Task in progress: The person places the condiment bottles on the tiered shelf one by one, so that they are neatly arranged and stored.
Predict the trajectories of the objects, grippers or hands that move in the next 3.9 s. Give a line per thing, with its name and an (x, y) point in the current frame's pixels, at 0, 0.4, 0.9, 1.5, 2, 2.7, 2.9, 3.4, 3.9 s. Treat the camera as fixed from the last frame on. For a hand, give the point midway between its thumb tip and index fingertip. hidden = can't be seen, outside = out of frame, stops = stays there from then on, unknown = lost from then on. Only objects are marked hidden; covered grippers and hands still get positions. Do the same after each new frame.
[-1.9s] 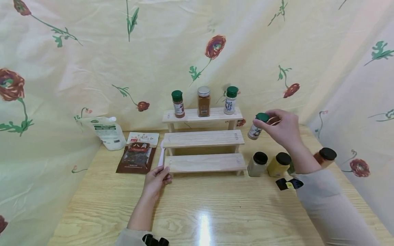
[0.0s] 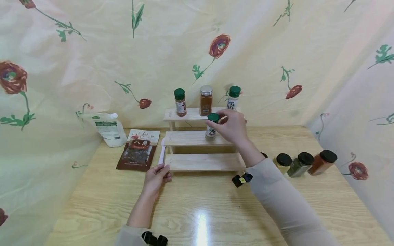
small green-capped pepper shaker: (212, 126) (201, 127) (193, 127) (186, 127) stops
right hand: (216, 119) (206, 120) (196, 120) (188, 119) (194, 125) (214, 130) (224, 133) (242, 137) (256, 142)

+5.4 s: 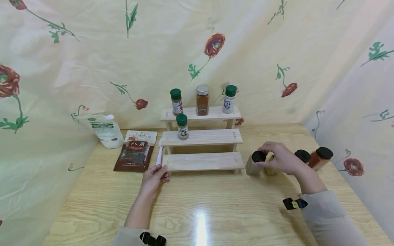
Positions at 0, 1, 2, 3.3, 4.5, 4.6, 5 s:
black-lidded jar of grey powder: (255, 163) (257, 150) (234, 133) (206, 126) stops
right hand: (261, 160) (266, 145) (242, 128) (210, 119) (228, 126) (227, 127) (218, 133)

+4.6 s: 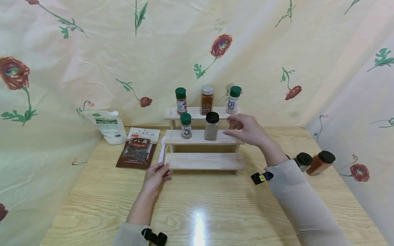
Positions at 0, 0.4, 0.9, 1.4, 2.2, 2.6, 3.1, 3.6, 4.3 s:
right hand: (231, 127) (221, 133) (218, 128) (201, 114) (189, 122) (185, 122) (200, 111) (239, 112) (271, 133)

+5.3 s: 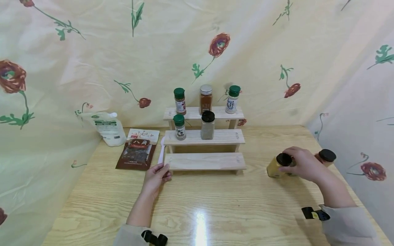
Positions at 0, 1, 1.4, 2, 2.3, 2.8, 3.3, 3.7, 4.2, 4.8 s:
black-lidded jar of yellow powder: (279, 165) (272, 152) (265, 139) (248, 129) (240, 127) (235, 126) stops
right hand: (285, 161) (281, 148) (274, 134) (255, 123) (247, 120) (241, 121) (242, 121) (257, 122) (276, 133) (304, 144)

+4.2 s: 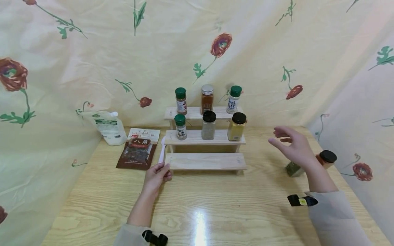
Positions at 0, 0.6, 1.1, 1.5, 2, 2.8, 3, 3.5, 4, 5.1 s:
black-lidded jar of green herbs: (294, 169) (294, 169) (300, 164) (296, 164) (290, 163) (270, 156) (265, 154) (246, 152) (228, 152) (196, 153)
right hand: (277, 134) (305, 145) (308, 155) (304, 160) (300, 157) (280, 151) (274, 150) (257, 148) (237, 147) (201, 147)

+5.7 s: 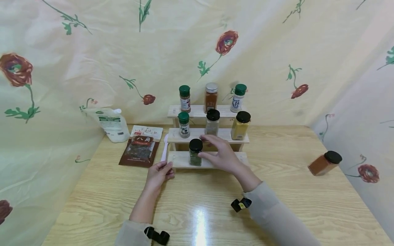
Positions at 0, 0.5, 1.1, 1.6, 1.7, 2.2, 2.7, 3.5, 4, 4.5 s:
black-lidded jar of red-orange powder: (325, 163) (325, 163) (325, 163) (325, 163) (325, 163) (325, 163) (331, 163) (321, 163) (306, 159) (291, 156)
right hand: (206, 146) (232, 150) (273, 146) (302, 146) (308, 146) (334, 149) (338, 155) (327, 157) (309, 154) (290, 153)

